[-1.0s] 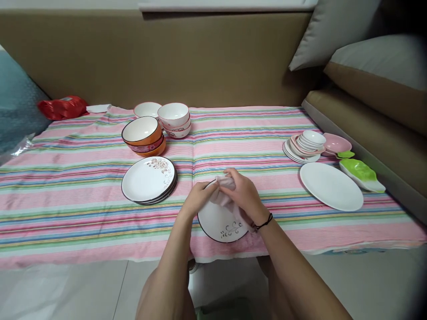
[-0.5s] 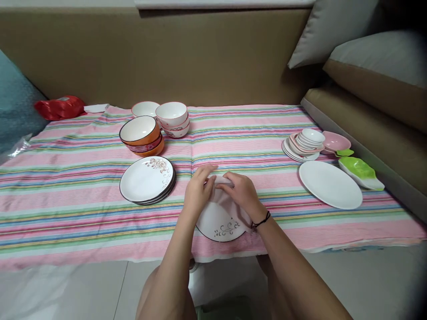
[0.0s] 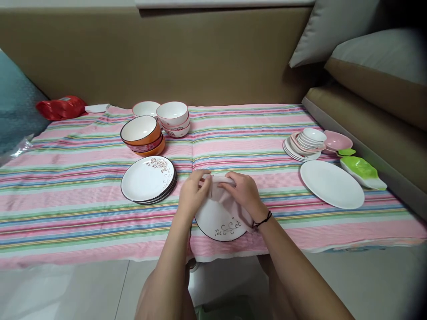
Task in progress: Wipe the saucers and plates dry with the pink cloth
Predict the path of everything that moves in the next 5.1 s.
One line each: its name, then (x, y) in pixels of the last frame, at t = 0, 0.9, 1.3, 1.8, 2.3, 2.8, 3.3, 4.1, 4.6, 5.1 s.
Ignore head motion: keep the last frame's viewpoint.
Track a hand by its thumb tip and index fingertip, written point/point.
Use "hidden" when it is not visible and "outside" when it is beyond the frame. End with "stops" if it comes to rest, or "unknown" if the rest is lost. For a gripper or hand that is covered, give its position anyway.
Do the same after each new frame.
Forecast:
white floral plate with dark rim: (220, 209) (215, 183) (215, 185) (219, 189) (209, 177) (217, 205) (217, 204) (217, 207) (208, 177) (196, 172)
pink cloth: (228, 194) (234, 185) (237, 186) (241, 190) (234, 188) (236, 200) (236, 201) (234, 203) (211, 161) (197, 158)
left hand: (209, 178)/(213, 175) (190, 168)/(196, 177) (192, 166)/(193, 182) (196, 169)/(199, 180) (184, 168)/(191, 172) (211, 175)/(208, 187) (212, 175)/(208, 189) (215, 178)/(211, 190) (179, 165)/(184, 162) (163, 167)/(169, 164)
right hand: (219, 183)/(226, 184) (231, 170)/(231, 171) (233, 171)/(242, 182) (239, 169)/(252, 182) (232, 172)/(235, 178) (224, 178)/(231, 182) (230, 175)/(222, 165) (229, 173)/(230, 163) (235, 168)/(240, 158) (222, 182)/(222, 185)

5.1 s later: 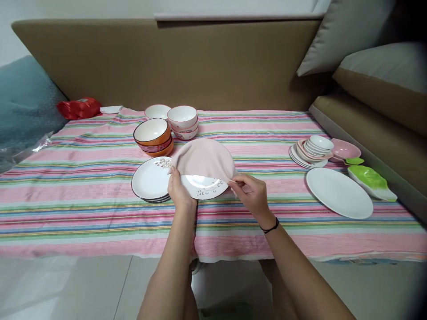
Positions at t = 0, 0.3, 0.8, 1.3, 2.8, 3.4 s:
white floral plate with dark rim: (204, 173) (212, 178) (225, 199) (222, 190) (218, 176) (224, 224)
pink cloth: (206, 159) (219, 166) (238, 190) (236, 184) (236, 177) (238, 202)
left hand: (173, 166)/(177, 165) (186, 162)/(190, 163) (215, 173)/(219, 175) (213, 173)/(208, 171) (195, 165)/(202, 165) (225, 190)/(221, 201)
right hand: (229, 184)/(228, 186) (256, 168)/(249, 171) (242, 175)/(243, 175) (243, 170)/(240, 173) (236, 179)/(236, 177) (225, 192)/(244, 200)

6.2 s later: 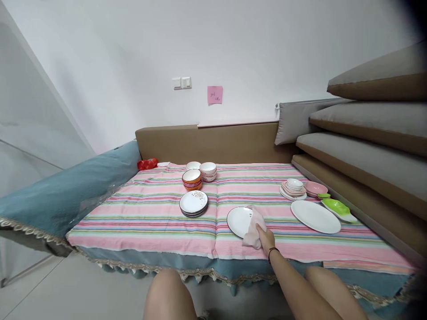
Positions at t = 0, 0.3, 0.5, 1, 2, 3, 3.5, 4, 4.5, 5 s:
white floral plate with dark rim: (242, 222) (244, 220) (242, 210) (242, 229) (238, 242) (237, 221) (236, 220) (234, 220) (227, 213) (231, 218)
pink cloth: (254, 228) (257, 218) (262, 221) (258, 227) (250, 234) (241, 220) (241, 218) (237, 216) (237, 209) (235, 219)
right hand: (255, 224)/(256, 230) (254, 217)/(255, 219) (256, 207)/(254, 207) (248, 209)/(251, 210) (241, 215)/(246, 219) (232, 225)/(227, 212) (238, 215)/(244, 216) (241, 212)/(240, 207) (258, 205)/(258, 204) (235, 219)/(231, 206)

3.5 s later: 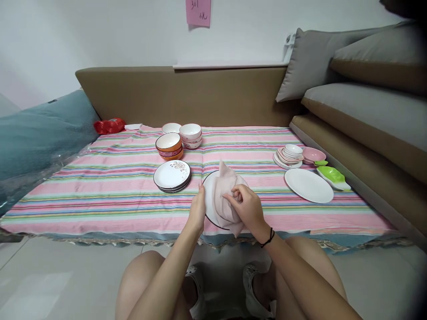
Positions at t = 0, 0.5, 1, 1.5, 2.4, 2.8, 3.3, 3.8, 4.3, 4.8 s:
white floral plate with dark rim: (222, 200) (220, 199) (210, 192) (216, 198) (218, 202) (225, 206) (228, 212) (214, 192) (220, 196) (220, 200)
pink cloth: (228, 197) (224, 196) (224, 185) (222, 200) (223, 203) (233, 211) (232, 207) (228, 210) (238, 209) (231, 205)
right hand: (225, 194)/(232, 194) (229, 191)/(228, 184) (250, 180)/(249, 178) (221, 199)/(216, 184) (208, 216)/(205, 192) (211, 206)/(208, 184) (217, 199)/(219, 178) (236, 186)/(238, 192) (243, 183)/(238, 182) (229, 192)/(219, 177)

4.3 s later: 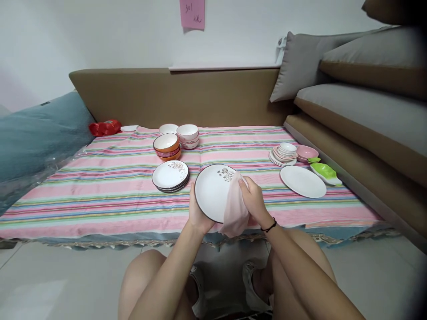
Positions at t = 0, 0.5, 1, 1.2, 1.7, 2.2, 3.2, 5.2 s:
pink cloth: (236, 206) (229, 202) (227, 197) (231, 206) (224, 196) (221, 196) (232, 213) (232, 213)
left hand: (196, 183)/(217, 179) (204, 188)/(218, 182) (203, 188)/(215, 180) (205, 188)/(219, 181) (200, 188)/(215, 182) (201, 191)/(219, 187) (206, 188)/(221, 180) unknown
right hand: (239, 180)/(235, 180) (226, 190)/(217, 176) (210, 204)/(204, 188) (215, 196)/(212, 179) (217, 196)/(206, 187) (207, 207)/(201, 189) (218, 188)/(222, 170) (216, 201)/(216, 191)

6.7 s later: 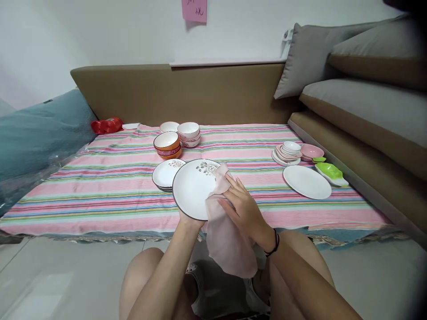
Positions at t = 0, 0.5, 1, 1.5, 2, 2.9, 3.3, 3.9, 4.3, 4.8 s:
white floral plate with dark rim: (199, 189) (202, 192) (206, 195) (210, 198) (216, 194) (212, 183) (220, 199) (214, 181) (224, 189) (221, 194)
pink cloth: (228, 223) (228, 216) (237, 222) (233, 218) (233, 203) (225, 201) (234, 210) (227, 203) (244, 205) (240, 209)
right hand: (221, 199)/(217, 198) (206, 217)/(206, 205) (222, 184)/(224, 178) (231, 177)/(237, 187) (239, 175)/(240, 180) (232, 182)/(236, 187) (237, 182)/(236, 185) (234, 182)/(236, 190) (247, 177)/(254, 187) (242, 181)/(253, 190)

